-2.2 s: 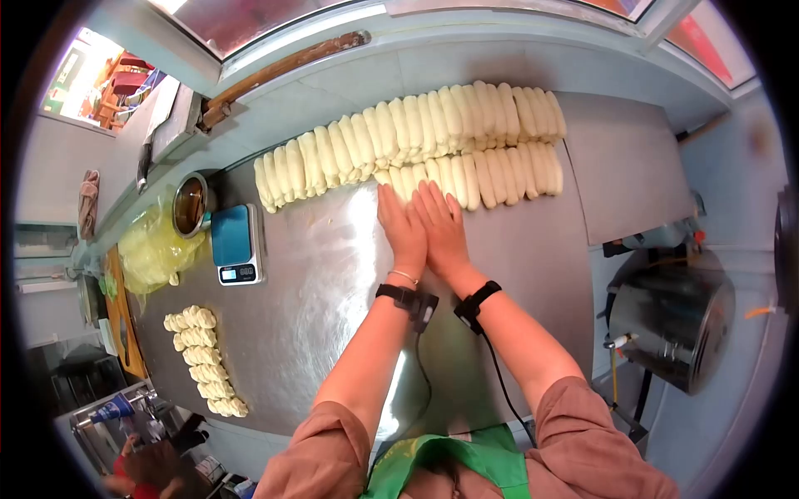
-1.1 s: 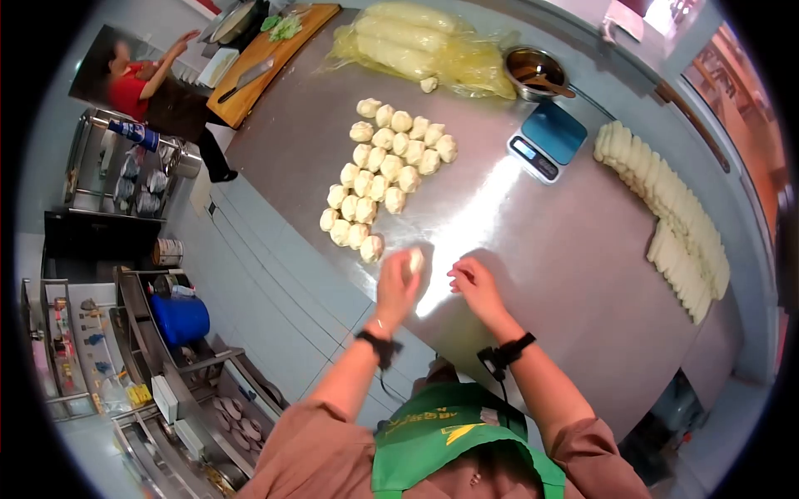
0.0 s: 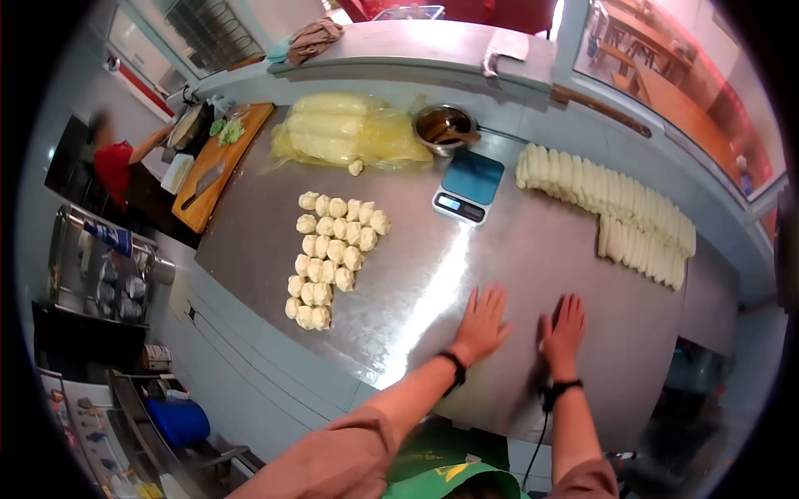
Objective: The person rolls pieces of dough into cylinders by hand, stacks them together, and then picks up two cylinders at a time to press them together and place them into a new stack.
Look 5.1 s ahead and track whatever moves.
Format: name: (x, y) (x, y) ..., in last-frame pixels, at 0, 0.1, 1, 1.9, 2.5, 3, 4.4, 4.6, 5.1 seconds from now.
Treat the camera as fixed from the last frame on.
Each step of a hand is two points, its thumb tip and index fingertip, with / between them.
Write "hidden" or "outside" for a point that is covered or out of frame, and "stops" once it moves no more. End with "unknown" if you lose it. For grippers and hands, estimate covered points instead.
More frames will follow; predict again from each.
pale dough piece: hidden hidden (495, 363) (568, 323) (568, 323) (568, 323) (568, 323) (575, 314) (605, 308)
pale dough piece: (528, 341) (543, 341) (540, 375) (580, 326) (580, 326) (580, 326) (580, 326) (586, 317) (614, 310)
pale dough piece: (305, 316) (305, 316) (305, 316) (305, 316) (356, 329) hidden (564, 311) (568, 308) (600, 303)
pale dough piece: (321, 317) (321, 317) (321, 317) (321, 317) (377, 327) (557, 409) (589, 331) (590, 319) (617, 313)
left hand: (512, 317)/(504, 283) (514, 326)/(508, 291) (494, 370)/(498, 350) (373, 307)/(364, 299) (359, 325)/(358, 317) (494, 389)/(501, 360) (564, 319)/(564, 300) (572, 326)/(568, 303) (613, 317)/(599, 297)
right hand: (546, 312)/(568, 291) (544, 322)/(566, 300) (542, 383)/(549, 367) (512, 333)/(511, 328) (375, 309)/(372, 312) (552, 409)/(572, 392) (591, 334)/(600, 326) (581, 325)/(598, 310) (618, 316)/(619, 301)

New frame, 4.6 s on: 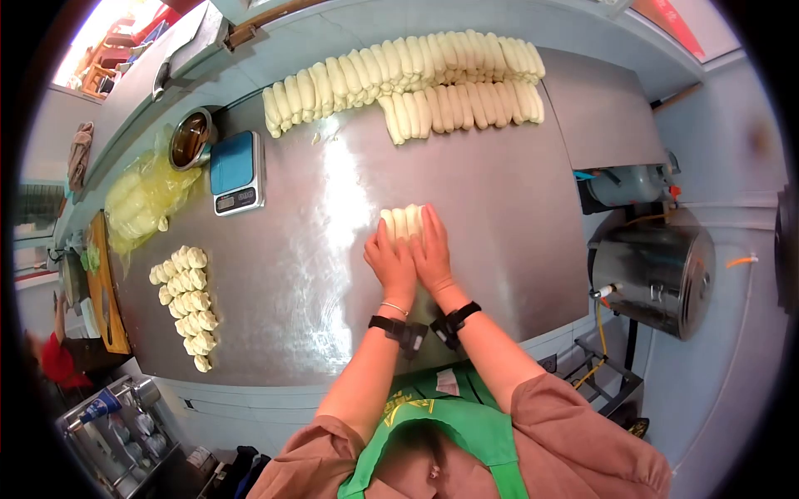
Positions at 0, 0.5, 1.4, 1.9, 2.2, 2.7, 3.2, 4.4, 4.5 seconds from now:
pale dough piece: (399, 223) (432, 198) (513, 87) hidden hidden hidden hidden hidden hidden
pale dough piece: (412, 221) (444, 195) (524, 90) hidden hidden hidden hidden hidden hidden
pale dough piece: (387, 223) (423, 196) hidden hidden hidden hidden hidden hidden hidden
pale dough piece: (423, 218) (455, 193) (533, 83) hidden hidden hidden hidden hidden hidden
pale dough piece: (207, 321) (207, 321) (207, 321) (207, 321) (219, 332) (240, 351) hidden (336, 303) (331, 262)
pale dough piece: (200, 301) (200, 301) (200, 301) (200, 301) (199, 300) (197, 298) (386, 297) (405, 306) (396, 271)
left hand: (402, 238)/(383, 218) (442, 206)/(415, 192) (519, 102)/(510, 81) (294, 271)/(284, 257) (208, 314)/(196, 313) (237, 353)/(231, 344) (314, 326)/(306, 308) (357, 313)/(351, 282) (346, 244)/(331, 213)
right hand: (411, 233)/(424, 205) (452, 199)/(452, 177) (533, 91)/(534, 74) (483, 172)/(476, 168) (341, 314)/(338, 313) (195, 305)/(201, 291) (382, 307)/(380, 284) (383, 309)/(384, 281) (374, 241)/(382, 212)

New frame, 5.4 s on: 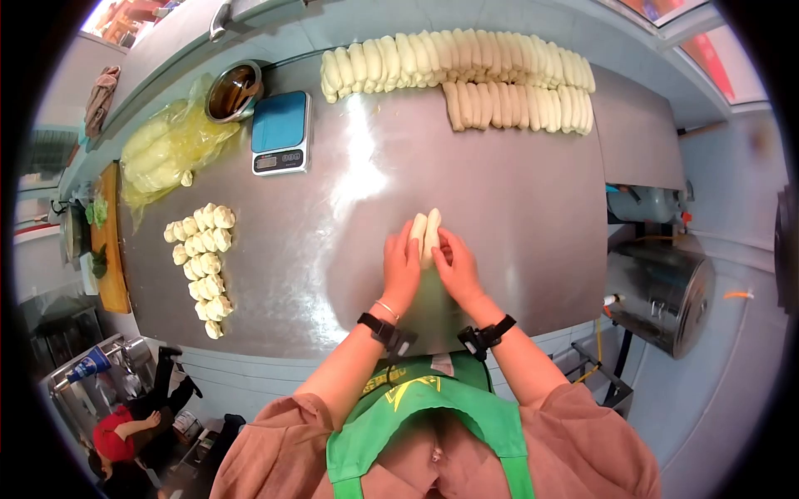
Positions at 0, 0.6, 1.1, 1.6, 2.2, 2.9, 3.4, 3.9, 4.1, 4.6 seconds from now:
pale dough piece: (417, 235) (450, 189) (445, 204) (445, 204) (445, 204) (445, 204) (445, 204) (444, 189) (442, 190) (530, 113)
pale dough piece: (432, 235) (461, 189) (459, 205) (459, 205) (459, 205) (459, 205) (459, 205) (456, 190) (454, 190) (541, 115)
pale dough piece: (222, 238) (222, 238) (222, 235) (279, 298) (320, 273) (376, 239) (387, 275) (432, 192) (431, 192) (521, 107)
pale dough piece: (223, 217) (223, 217) (223, 217) (226, 219) (462, 309) (493, 247) (474, 289) (468, 222) (464, 194) (551, 119)
left hand: (416, 239)/(410, 218) (450, 207)/(441, 180) (225, 237)/(210, 235) (258, 300)/(268, 287) (380, 309)/(381, 286) (408, 214)/(399, 179) (388, 283)/(390, 262) (446, 203)/(426, 183) (443, 201)/(427, 185) (533, 118)/(514, 99)
right hand: (434, 246)/(437, 228) (462, 212)/(465, 191) (335, 237)/(332, 232) (222, 224)/(226, 201) (456, 308)/(467, 286) (490, 215)/(511, 197) (474, 301)/(478, 283) (458, 196)/(470, 174) (457, 196)/(464, 173) (550, 118)/(550, 100)

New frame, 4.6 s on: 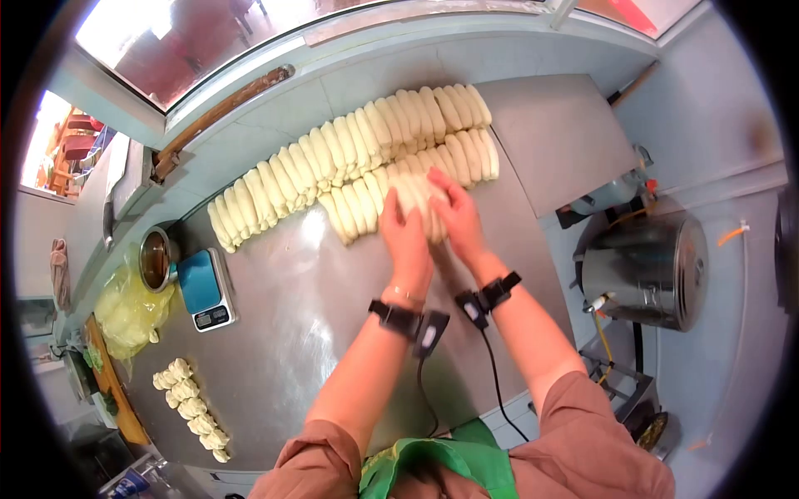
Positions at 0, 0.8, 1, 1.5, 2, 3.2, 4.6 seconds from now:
pale dough piece: hidden hidden hidden (180, 363) (181, 376) (376, 348) (399, 380)
pale dough piece: hidden hidden hidden hidden hidden (224, 361) (314, 390)
left hand: (413, 206)/(390, 188) (429, 203)/(417, 178) (365, 290)/(356, 269) (179, 359)/(162, 363) (208, 376)/(189, 366) (226, 364)/(218, 357) (335, 393)/(316, 366)
right hand: (432, 196)/(429, 170) (437, 195)/(439, 165) (422, 279)/(415, 261) (386, 335)/(378, 327) (384, 335)/(377, 327) (357, 327)/(359, 336) (372, 387)/(369, 362)

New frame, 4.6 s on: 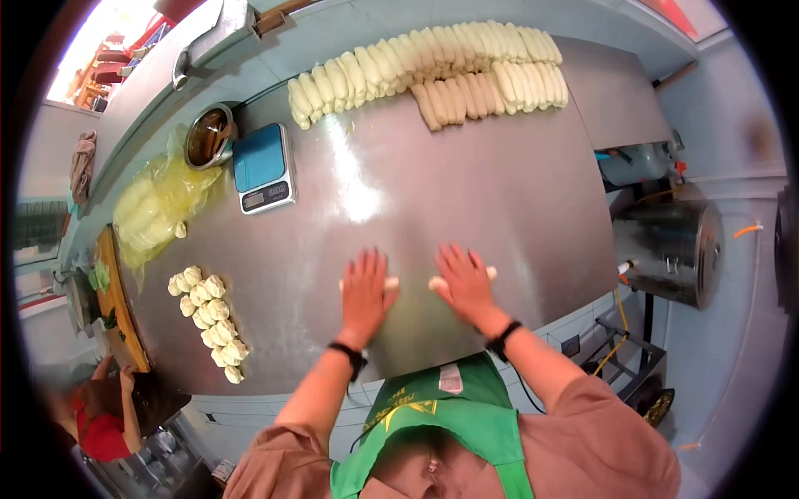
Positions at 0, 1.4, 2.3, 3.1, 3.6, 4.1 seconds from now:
pale dough piece: (463, 278) (445, 246) hidden hidden hidden hidden
pale dough piece: (370, 284) (433, 249) hidden hidden hidden hidden
pale dough piece: (215, 286) (215, 286) (215, 286) (201, 286) (249, 276) (313, 262)
left hand: (394, 288)/(381, 252) (446, 262)/(427, 235) (484, 99)/(485, 76) (220, 280)/(207, 277) (301, 243)/(269, 231) (309, 240)/(276, 220)
right hand: (437, 282)/(439, 252) (447, 252)/(448, 232) (501, 109)/(500, 85) (432, 224)/(423, 212) stops

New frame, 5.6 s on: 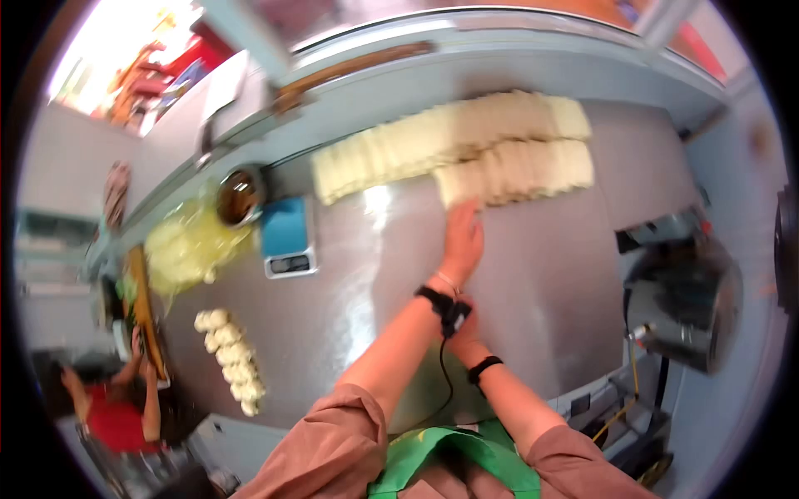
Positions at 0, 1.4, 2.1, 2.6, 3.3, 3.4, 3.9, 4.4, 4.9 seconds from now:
pale dough piece: hidden (358, 394) (364, 364) (463, 168) hidden hidden hidden hidden hidden
pale dough piece: (232, 333) (232, 333) (232, 333) (232, 333) (232, 333) (230, 331) (361, 383) (370, 386) (372, 384)
left hand: (478, 221)/(477, 196) (389, 401)/(366, 377) (363, 369)/(360, 356) (481, 167)/(473, 158) (277, 317)/(263, 307) (239, 327)/(222, 326) (365, 394)/(352, 373) (401, 401)/(387, 373) (403, 388)/(389, 360)

